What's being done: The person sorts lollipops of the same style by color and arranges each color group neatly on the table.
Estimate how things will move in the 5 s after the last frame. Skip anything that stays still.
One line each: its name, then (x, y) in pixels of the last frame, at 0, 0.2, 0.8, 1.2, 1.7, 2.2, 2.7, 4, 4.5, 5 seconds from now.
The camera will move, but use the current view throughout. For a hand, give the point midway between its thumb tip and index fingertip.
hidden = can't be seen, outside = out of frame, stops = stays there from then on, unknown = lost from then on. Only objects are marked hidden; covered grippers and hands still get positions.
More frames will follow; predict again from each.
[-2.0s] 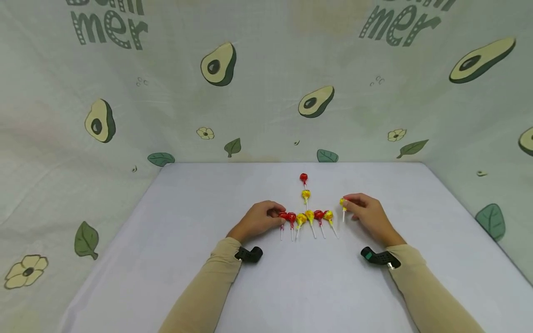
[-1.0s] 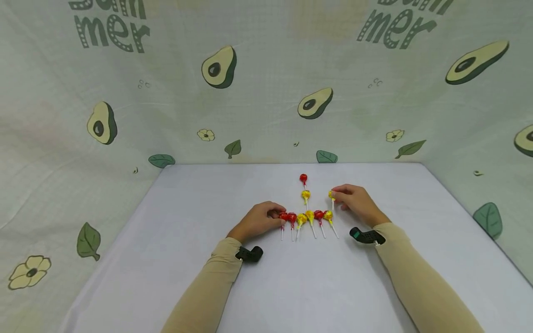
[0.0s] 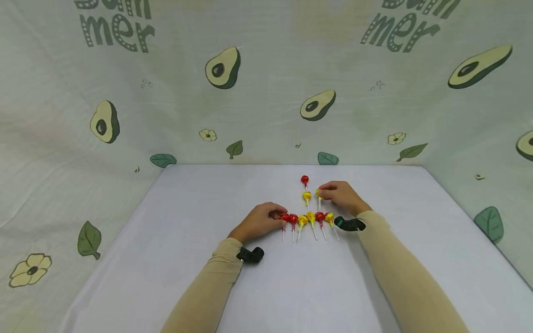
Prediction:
right hand: (321, 193) (319, 193) (318, 195) (317, 196) (318, 195) (321, 194) (327, 191) (332, 206) (336, 213) (335, 215)

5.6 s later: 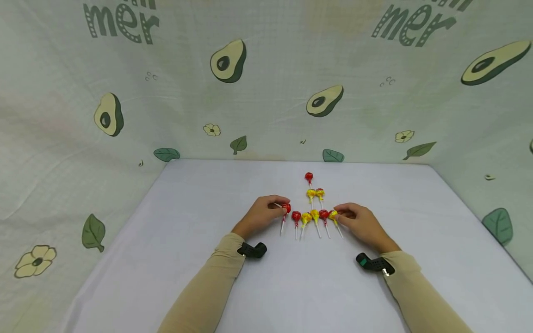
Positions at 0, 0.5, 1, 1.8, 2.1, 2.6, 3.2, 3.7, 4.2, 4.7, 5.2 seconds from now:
red lollipop: (286, 209) (287, 208) (287, 207) (288, 206) (286, 201) (286, 195) (291, 189) (293, 188) (298, 187) (300, 183) (301, 179)
left hand: (290, 208) (290, 206) (289, 206) (292, 205) (290, 200) (290, 193) (294, 187) (296, 186) (301, 185) (303, 181) (303, 177)

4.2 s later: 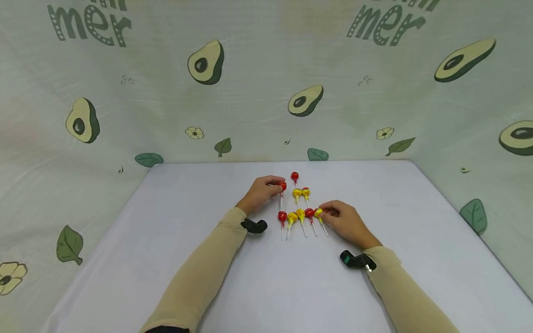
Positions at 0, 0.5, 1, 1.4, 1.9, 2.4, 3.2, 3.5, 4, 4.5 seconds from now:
red lollipop: (282, 187) (285, 184) (285, 179) stops

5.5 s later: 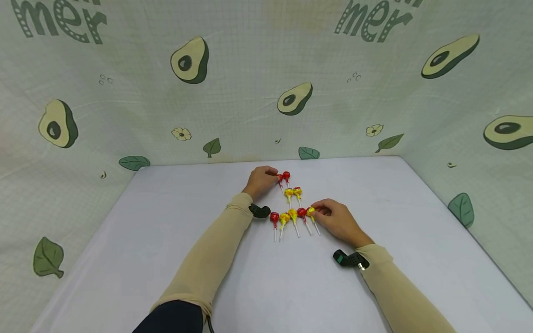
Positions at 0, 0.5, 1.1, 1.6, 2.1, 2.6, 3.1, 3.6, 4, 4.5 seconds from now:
yellow lollipop: (311, 212) (311, 212) (310, 213) (311, 213) (312, 213) (313, 212) (315, 208) (318, 205) stops
left hand: (279, 176) (276, 178) (273, 196) (275, 208) (276, 213) (275, 214) stops
right hand: (315, 213) (315, 213) (315, 214) (316, 214) (317, 213) (317, 211) (320, 208) (323, 205) stops

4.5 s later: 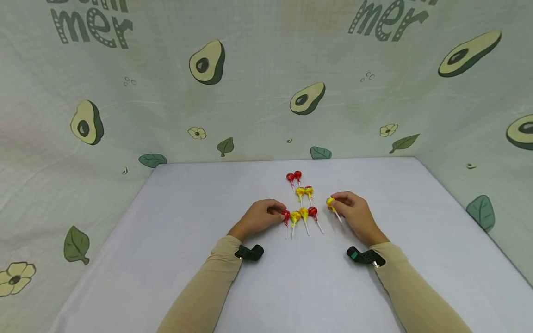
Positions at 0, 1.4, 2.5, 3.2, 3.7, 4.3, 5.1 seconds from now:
yellow lollipop: (331, 203) (322, 190) (318, 188) (317, 188) stops
right hand: (335, 201) (326, 188) (320, 187) stops

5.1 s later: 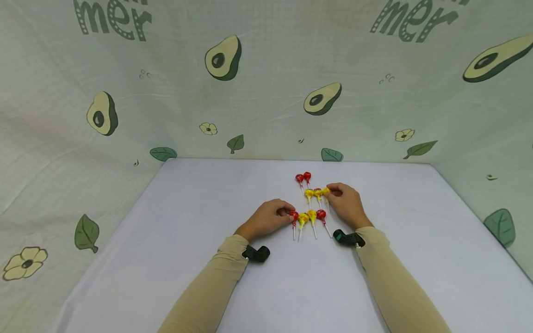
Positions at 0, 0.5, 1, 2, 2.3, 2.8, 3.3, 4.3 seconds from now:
red lollipop: (295, 217) (295, 217) (295, 217) (294, 217) (294, 215) (292, 210) (291, 211) (290, 206)
right hand: (330, 192) (335, 190) (335, 194) (329, 209) (328, 211) stops

